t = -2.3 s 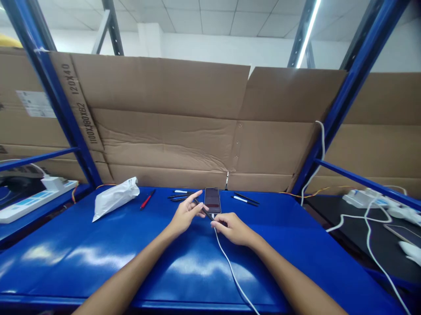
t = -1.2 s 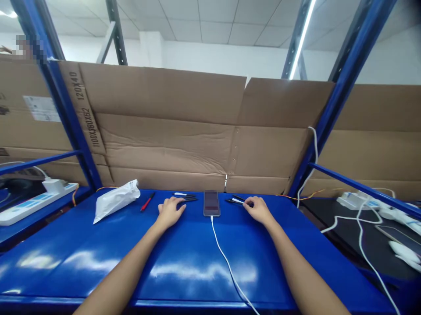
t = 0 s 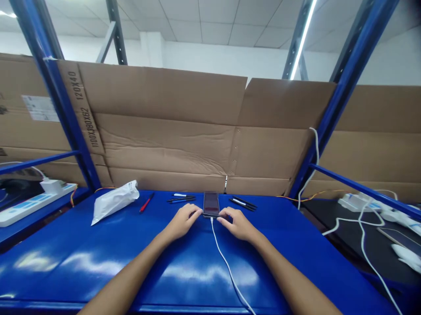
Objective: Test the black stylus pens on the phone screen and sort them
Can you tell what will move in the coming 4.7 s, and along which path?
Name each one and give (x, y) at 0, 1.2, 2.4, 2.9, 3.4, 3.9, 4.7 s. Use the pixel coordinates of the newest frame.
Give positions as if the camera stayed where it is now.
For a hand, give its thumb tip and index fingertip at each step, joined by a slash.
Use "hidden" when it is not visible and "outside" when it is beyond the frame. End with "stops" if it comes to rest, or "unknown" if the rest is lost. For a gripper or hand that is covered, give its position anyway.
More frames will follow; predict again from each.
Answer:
black stylus pen: (203, 214) (206, 216) (210, 216) (200, 217) (198, 230) (197, 224) (203, 217)
left hand: (202, 210)/(202, 217) (206, 218)/(208, 219) (202, 211)/(195, 226) (199, 208)/(199, 215) (201, 220)/(198, 228) (200, 216)/(194, 220) (204, 215)/(204, 216)
right hand: (218, 218)/(218, 220) (221, 214)/(223, 228) (220, 215)/(215, 216) (225, 210)/(221, 213) (222, 224)/(218, 227) (224, 224)/(225, 226) (215, 224)/(212, 221)

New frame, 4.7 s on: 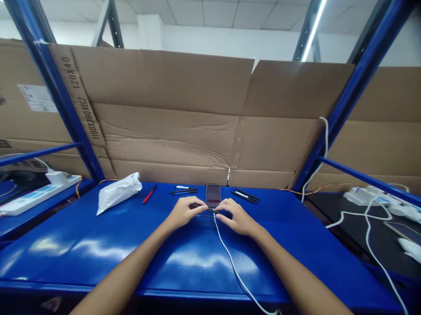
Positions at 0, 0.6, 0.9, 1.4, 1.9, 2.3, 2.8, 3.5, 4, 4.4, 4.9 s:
black stylus pen: (205, 209) (208, 209) (212, 210) (214, 207) (213, 208) (223, 203) (216, 202) (215, 209) (215, 228) stops
left hand: (207, 207)/(206, 208) (206, 207)/(205, 208) (209, 211)/(209, 210) (203, 203)/(203, 209) (201, 198)/(191, 208) (198, 194)/(192, 204) (205, 203)/(207, 199) (207, 213)/(210, 207) (210, 226)/(211, 223) (211, 220)/(213, 221) (210, 216)/(210, 218)
right hand: (217, 216)/(214, 213) (219, 221)/(217, 214) (220, 213)/(218, 214) (224, 209)/(222, 211) (219, 212)/(222, 215) (220, 210)/(220, 212) (230, 205)/(225, 202) (226, 212)/(221, 208) (222, 217)/(222, 218) (221, 214)/(222, 215) (220, 214)/(219, 216)

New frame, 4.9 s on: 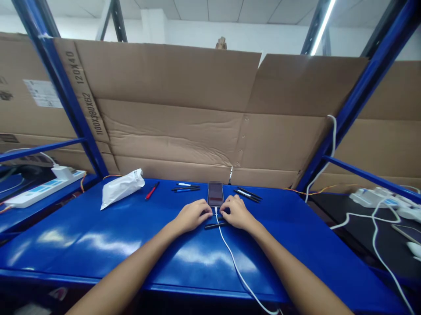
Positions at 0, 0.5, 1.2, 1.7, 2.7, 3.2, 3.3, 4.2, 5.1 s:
thin pen refill: (216, 214) (216, 207) (216, 206) (216, 206) (216, 217) (212, 214) stops
left hand: (211, 213)/(212, 215) (211, 210)/(215, 209) (211, 207)/(214, 207) (212, 208)/(214, 208) (207, 217)/(209, 219) (202, 212)/(204, 212) (202, 212)/(202, 213) (202, 209)/(202, 210) (205, 211)/(205, 212)
right hand: (222, 211)/(221, 213) (221, 212)/(220, 213) (220, 203)/(218, 204) (217, 207)/(217, 208) (226, 208)/(225, 210) (226, 212)/(223, 211) (227, 212)/(224, 211) (225, 210)/(224, 213) (222, 212)/(221, 214)

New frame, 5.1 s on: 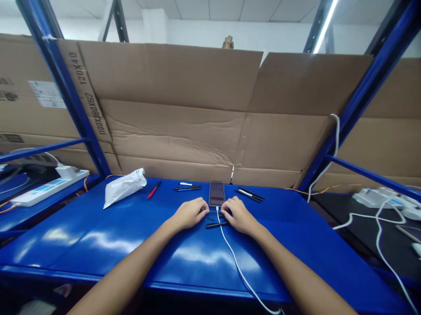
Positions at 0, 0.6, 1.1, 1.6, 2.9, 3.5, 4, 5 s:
black stylus pen: (218, 225) (218, 225) (218, 225) (218, 223) (218, 205) (215, 205) (212, 202) (211, 202)
left hand: (207, 211)/(207, 212) (209, 210)/(208, 209) (210, 217)/(212, 216) (213, 220)/(215, 218) (208, 208)/(210, 208) (207, 206)/(209, 206) (203, 203)/(204, 204) (204, 203)/(204, 204)
right hand: (223, 211)/(223, 213) (237, 208)/(229, 206) (229, 212)/(226, 213) (225, 215)/(224, 216) (231, 202)/(229, 203) (226, 206)/(225, 200) (216, 223)/(217, 220) (217, 219)/(212, 218)

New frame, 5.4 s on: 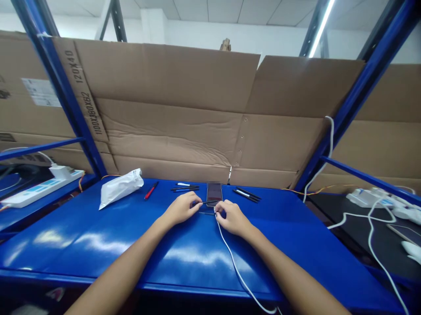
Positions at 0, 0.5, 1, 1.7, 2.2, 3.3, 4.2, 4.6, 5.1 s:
black stylus pen: (209, 203) (208, 204) (206, 212) (212, 213) (212, 213) (212, 213) (211, 210) stops
left hand: (201, 204)/(202, 205) (200, 203)/(201, 204) (198, 211)/(198, 213) (209, 218)/(210, 219) (210, 215)/(211, 217) (210, 212)/(210, 214) (204, 210)/(204, 210) (206, 208)/(207, 210) (208, 210)/(209, 211)

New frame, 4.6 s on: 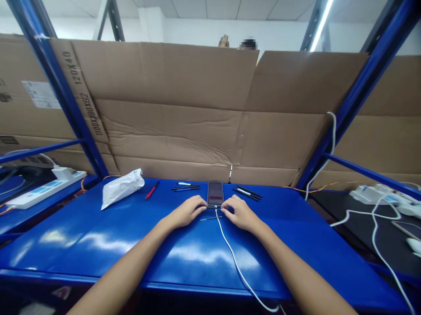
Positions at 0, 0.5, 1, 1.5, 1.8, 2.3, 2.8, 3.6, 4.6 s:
thin pen refill: (210, 219) (210, 219) (211, 220) (224, 205) (225, 204) (221, 205) hidden hidden hidden
right hand: (223, 209)/(222, 212) (223, 210)/(219, 210) (222, 217)/(220, 217) (232, 205)/(230, 207) (234, 204)/(232, 206) (226, 208)/(224, 211) (224, 207)/(223, 210) (231, 213)/(229, 214) (224, 203)/(222, 201)

